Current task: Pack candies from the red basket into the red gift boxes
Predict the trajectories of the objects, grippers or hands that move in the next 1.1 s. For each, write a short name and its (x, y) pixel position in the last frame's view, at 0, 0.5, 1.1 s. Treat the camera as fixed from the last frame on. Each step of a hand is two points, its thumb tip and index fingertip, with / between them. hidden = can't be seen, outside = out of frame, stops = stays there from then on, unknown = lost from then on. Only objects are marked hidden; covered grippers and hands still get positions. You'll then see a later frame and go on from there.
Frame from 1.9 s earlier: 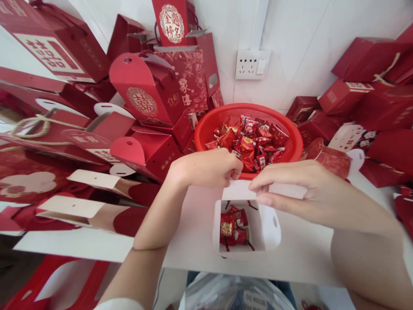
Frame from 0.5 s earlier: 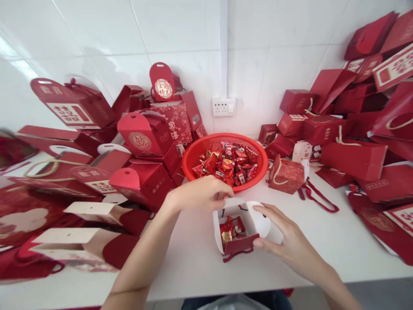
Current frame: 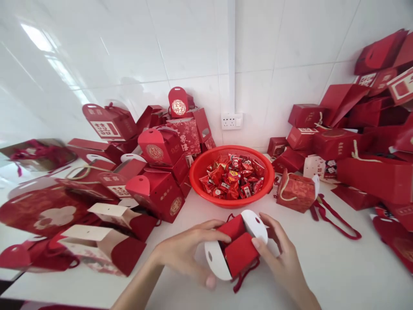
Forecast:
red gift box with red ribbon handle: (237, 246) (240, 251) (227, 246)
left hand: (219, 304)/(236, 247) (244, 256)/(248, 221) (228, 244)/(230, 223)
right hand: (256, 235)/(259, 216) (255, 248)/(247, 236) (244, 248)/(246, 227)

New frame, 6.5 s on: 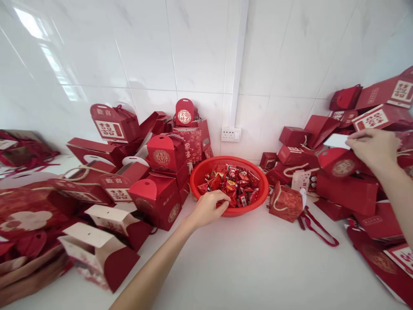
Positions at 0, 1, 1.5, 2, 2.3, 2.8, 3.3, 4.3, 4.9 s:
red gift box with beige rope handle: (339, 160) (253, 234) (248, 252) (240, 249) (234, 248) (232, 254) (232, 270) (226, 252) (226, 252)
left hand: (226, 202)/(231, 204) (238, 205)/(240, 202) (251, 223)/(245, 238) (237, 223)/(237, 235) (237, 219)/(233, 235) (214, 237)/(242, 218) (206, 253)/(234, 215) (210, 214)/(213, 210) (231, 186)/(229, 171)
right hand: (345, 141)/(343, 138) (263, 202)/(256, 200) (258, 214)/(254, 213) (245, 220)/(240, 217) (240, 229)/(247, 230) (246, 247)/(236, 227) (251, 279)/(232, 224) (258, 234)/(254, 214) (242, 178)/(242, 170)

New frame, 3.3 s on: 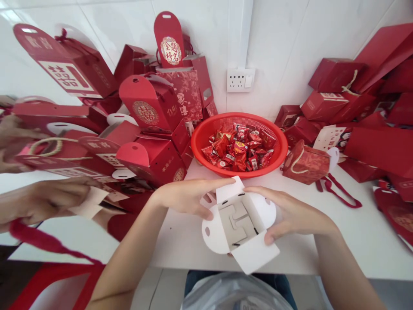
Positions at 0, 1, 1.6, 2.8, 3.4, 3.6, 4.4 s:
red gift box with beige rope handle: (239, 224) (232, 207) stops
left hand: (212, 218)/(243, 181) (214, 180)/(218, 175) (239, 148)/(236, 130) (237, 153)/(236, 136) (235, 144)/(234, 140) (234, 135)/(233, 131) (234, 140)/(231, 139)
right hand: (261, 243)/(240, 189) (270, 200)/(265, 178) (252, 137)/(252, 128) unknown

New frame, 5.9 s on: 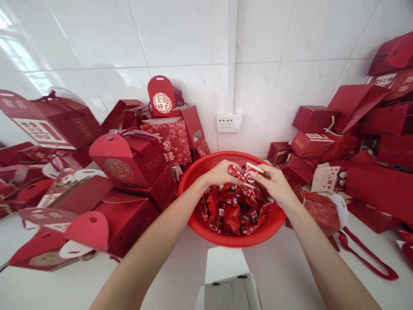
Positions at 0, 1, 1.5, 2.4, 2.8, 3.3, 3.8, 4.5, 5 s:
red plastic candy basket: (232, 199) (232, 199) (232, 199) (252, 204) (253, 215) (256, 220) (248, 194) (253, 193) (249, 190)
bunch of red and white wrapped candies: (247, 173) (271, 168) (258, 174) (249, 209) (243, 229) (245, 249) (241, 230) (250, 221) (244, 216)
right hand: (249, 172)/(249, 172) (273, 161)/(277, 162) (255, 169)/(255, 169) (245, 218)/(244, 215) (243, 240)/(242, 230) (251, 249)/(244, 244) (241, 231)/(234, 231) (246, 225)/(243, 218) (247, 220)/(245, 206)

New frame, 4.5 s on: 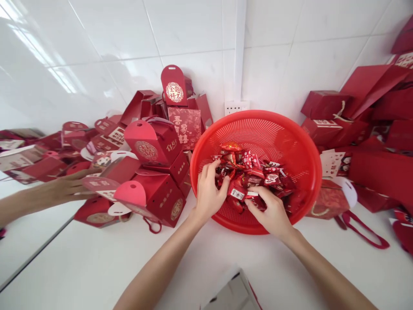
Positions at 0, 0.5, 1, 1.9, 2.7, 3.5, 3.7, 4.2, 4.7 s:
red plastic candy basket: (256, 172) (253, 170) (246, 170) (250, 171) (241, 179) (243, 208) stops
bunch of red and white wrapped candies: (252, 195) (247, 191) (244, 185) (250, 189) (263, 173) hidden hidden hidden hidden
left hand: (225, 177)/(222, 162) (228, 176)/(227, 166) (227, 162)/(223, 173) (225, 183)/(231, 168) (232, 199)/(234, 184) (231, 234)/(228, 228) (228, 230)/(228, 220) (213, 197)/(225, 195) (234, 209)/(236, 214)
right hand: (249, 198)/(246, 193) (250, 194)/(249, 184) (245, 190)/(242, 178) (247, 194)/(248, 187) (262, 162)/(268, 165) (244, 197)/(240, 179) (245, 233)/(239, 212) (262, 190)/(257, 183) (266, 185)/(264, 177)

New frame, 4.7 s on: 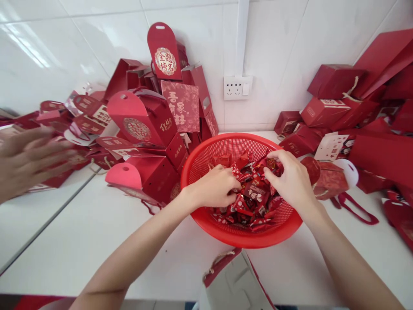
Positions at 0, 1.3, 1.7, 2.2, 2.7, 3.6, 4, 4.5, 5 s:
pink and red patterned candy packet: (270, 164) (246, 169) (261, 162) (258, 166) (259, 165) (265, 164) (265, 163) (265, 163) (271, 162)
left hand: (234, 191)/(235, 196) (242, 169)/(229, 177) (231, 200)/(239, 191) (236, 211)/(243, 192) (235, 181)/(240, 174) (235, 178)/(231, 181) (238, 191)/(243, 191) (241, 200)/(249, 190) (233, 178)/(232, 180)
right hand: (267, 167)/(265, 160) (252, 173)/(253, 175) (258, 167)/(266, 164) (257, 171)/(263, 166) (258, 170)/(266, 166) (261, 166)/(270, 162) (263, 165)/(271, 161) (262, 166)/(270, 161) (267, 163)/(274, 160)

